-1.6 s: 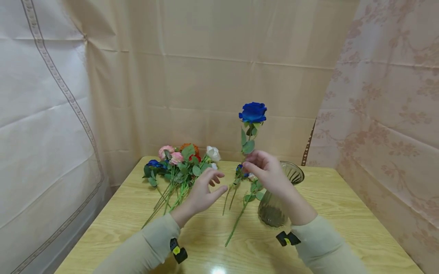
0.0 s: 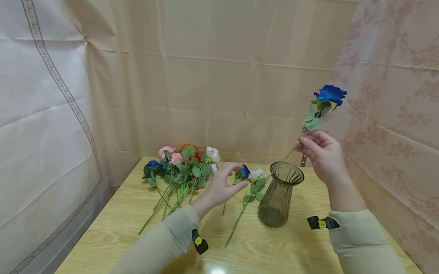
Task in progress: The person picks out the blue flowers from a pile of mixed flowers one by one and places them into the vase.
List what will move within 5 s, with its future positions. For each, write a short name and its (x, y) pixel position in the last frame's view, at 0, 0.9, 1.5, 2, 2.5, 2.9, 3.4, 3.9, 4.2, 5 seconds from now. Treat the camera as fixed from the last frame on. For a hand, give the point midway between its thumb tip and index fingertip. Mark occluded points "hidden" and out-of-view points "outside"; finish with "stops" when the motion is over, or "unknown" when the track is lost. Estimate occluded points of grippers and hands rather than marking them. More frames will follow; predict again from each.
blue rose with green leafy stem: (324, 110) (344, 99) (334, 95) (317, 107) (306, 121) (300, 130) (289, 142) (280, 156) stops
left hand: (247, 174) (257, 169) (262, 165) (263, 170) (262, 176) (261, 182) (258, 189) (258, 192) (257, 189) (253, 177)
right hand: (303, 138) (320, 128) (314, 130) (303, 142) (297, 153) (294, 160) (289, 170) (289, 170) (291, 168) (304, 153)

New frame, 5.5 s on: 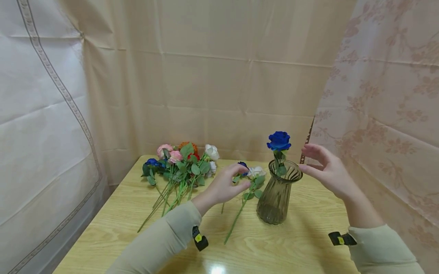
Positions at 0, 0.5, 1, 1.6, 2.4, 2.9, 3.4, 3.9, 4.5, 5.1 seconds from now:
left hand: (250, 177) (247, 182) (244, 187) (240, 190) (237, 185) (236, 172) (231, 167) (229, 170) (229, 177) (229, 188)
right hand: (302, 156) (297, 165) (291, 173) (282, 180) stops

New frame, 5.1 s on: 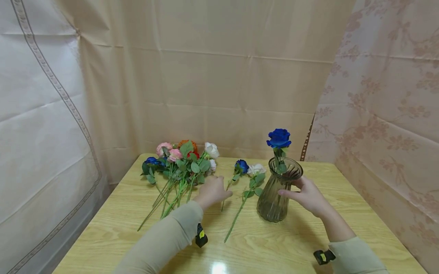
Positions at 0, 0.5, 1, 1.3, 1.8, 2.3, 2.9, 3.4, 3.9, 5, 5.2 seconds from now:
blue rose with thin stem: (239, 171) (239, 171) (239, 171) (239, 171) (239, 172) (238, 172) (232, 172) (230, 173) (228, 171) (232, 150) (230, 146)
left hand: (229, 186) (227, 199) (225, 199) (225, 198) (225, 197) (226, 198) (223, 195) (221, 195) (221, 195) (227, 181) (227, 179)

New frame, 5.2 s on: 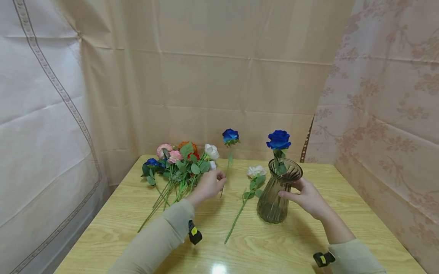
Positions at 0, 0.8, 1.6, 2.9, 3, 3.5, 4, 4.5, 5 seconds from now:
blue rose with thin stem: (230, 148) (226, 137) (219, 149) (221, 151) (220, 151) (220, 152) (219, 151) stops
left hand: (227, 180) (225, 176) (220, 188) stops
right hand: (281, 182) (281, 183) (281, 183) (290, 177) (293, 175) (304, 166) (296, 163) (277, 167) (252, 170)

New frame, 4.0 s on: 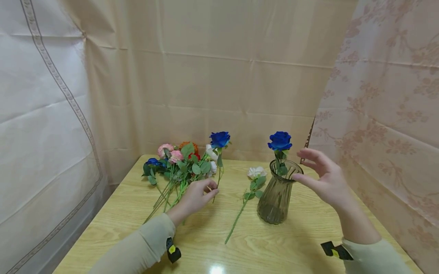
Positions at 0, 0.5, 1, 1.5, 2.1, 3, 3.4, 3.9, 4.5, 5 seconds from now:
blue rose with thin stem: (220, 151) (218, 151) (218, 151) (219, 152) (227, 155) (232, 160) (233, 162) (234, 162) (240, 156) (249, 147)
left hand: (219, 190) (219, 190) (220, 190) (223, 191) (229, 194) (234, 197) (235, 198) (235, 199) (233, 194) (230, 184)
right hand: (298, 164) (279, 167) (253, 170) (242, 172) (236, 177) (233, 179) (232, 180) (233, 181) (237, 174) (245, 166)

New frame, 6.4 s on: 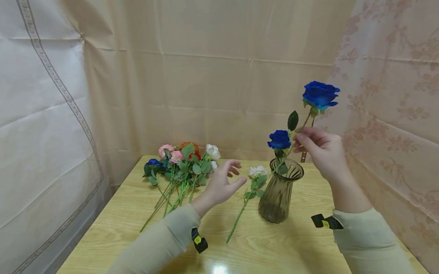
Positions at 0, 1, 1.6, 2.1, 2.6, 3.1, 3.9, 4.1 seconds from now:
blue rose with thin stem: (313, 112) (334, 105) (324, 120) (312, 133) (303, 144) (295, 162) (298, 164) (292, 169)
left hand: (245, 171) (257, 166) (260, 170) (260, 175) (259, 181) (258, 185) stops
right hand: (297, 136) (317, 129) (311, 140) (303, 149) (297, 160) (296, 170) (304, 163) (307, 161)

